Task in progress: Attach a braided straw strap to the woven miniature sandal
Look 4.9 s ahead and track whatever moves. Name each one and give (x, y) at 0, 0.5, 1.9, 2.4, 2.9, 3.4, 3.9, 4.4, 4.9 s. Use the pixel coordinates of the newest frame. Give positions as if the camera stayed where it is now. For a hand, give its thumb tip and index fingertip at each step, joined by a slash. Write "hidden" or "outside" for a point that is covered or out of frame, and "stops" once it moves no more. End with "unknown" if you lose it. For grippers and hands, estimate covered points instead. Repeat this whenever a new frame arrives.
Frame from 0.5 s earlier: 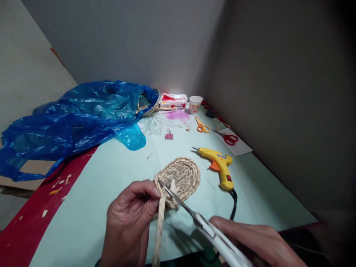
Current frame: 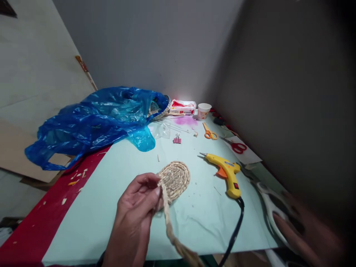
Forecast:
woven straw miniature sandal with braided strap: (171, 184) (180, 191) (178, 186) (180, 185) (176, 198) (160, 219) (163, 213) (166, 206) (165, 200)
left hand: (165, 184)/(158, 179) (174, 191)/(159, 194) (180, 196)/(165, 199) (178, 199)/(167, 195) (159, 191)/(156, 179) (162, 180)/(162, 164) (169, 180)/(168, 181) (169, 179)/(165, 182) (172, 179)/(170, 180)

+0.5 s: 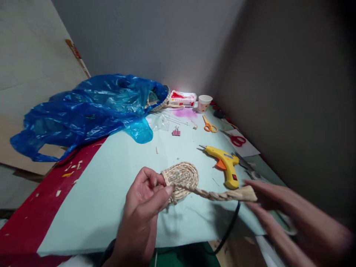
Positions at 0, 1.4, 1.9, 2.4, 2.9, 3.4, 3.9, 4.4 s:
woven straw miniature sandal with braided strap: (179, 182) (177, 177) (179, 176) (175, 189) (158, 210) (162, 204) (164, 197) (163, 191)
left hand: (173, 182)/(158, 185) (180, 187)/(164, 190) (177, 190)/(166, 186) (157, 183)/(154, 170) (160, 172)/(160, 156) (168, 172)/(166, 173) (167, 171)/(163, 173) (171, 170)/(168, 172)
right hand: (251, 207)/(245, 184) (188, 188)/(185, 203) (182, 196)/(178, 213) (193, 184)/(181, 180) (180, 191)/(167, 181) (189, 170)/(184, 166) (184, 170)/(177, 172) (178, 166)/(173, 165)

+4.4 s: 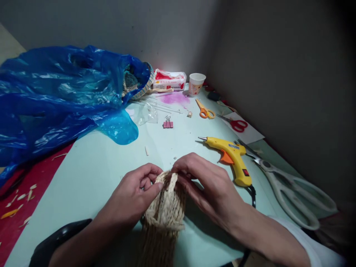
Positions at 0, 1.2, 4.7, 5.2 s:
woven straw miniature sandal with braided strap: (164, 219) (161, 228) (145, 233) (148, 233)
left hand: (169, 181)/(165, 182) (172, 185)/(164, 179) (157, 179)/(154, 154) (156, 177)/(152, 151)
right hand: (179, 177)/(172, 178) (174, 187)/(160, 177) unknown

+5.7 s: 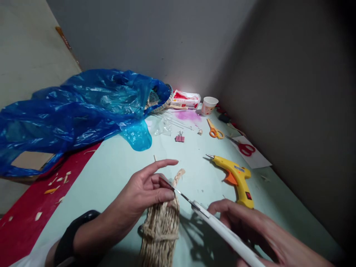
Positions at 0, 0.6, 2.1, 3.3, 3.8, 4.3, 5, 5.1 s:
woven straw miniature sandal with braided strap: (160, 231) (161, 234) (162, 239) (166, 239) (163, 242) (158, 241) (166, 237) (165, 236)
large white-handled scissors: (214, 222) (217, 227) (210, 231) hidden (283, 200) stops
short braided straw offcut: hidden hidden hidden (173, 187) (172, 184) (157, 167) stops
left hand: (178, 192)/(177, 163) (178, 200)/(181, 183) (180, 207)/(178, 193) (179, 198)/(176, 185) (178, 190)/(175, 181) (154, 166)/(164, 164) (166, 206)/(168, 203) (168, 204)/(168, 203)
right hand: (227, 259)/(208, 215) (224, 252)/(207, 218) (218, 266)/(199, 225) unknown

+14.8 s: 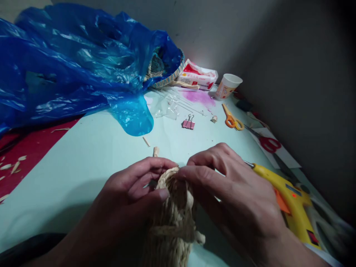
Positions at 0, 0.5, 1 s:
woven straw miniature sandal with braided strap: (171, 221) (172, 227) (174, 229)
left hand: (178, 185)/(176, 168) (190, 188)/(176, 174) (189, 195)/(176, 179)

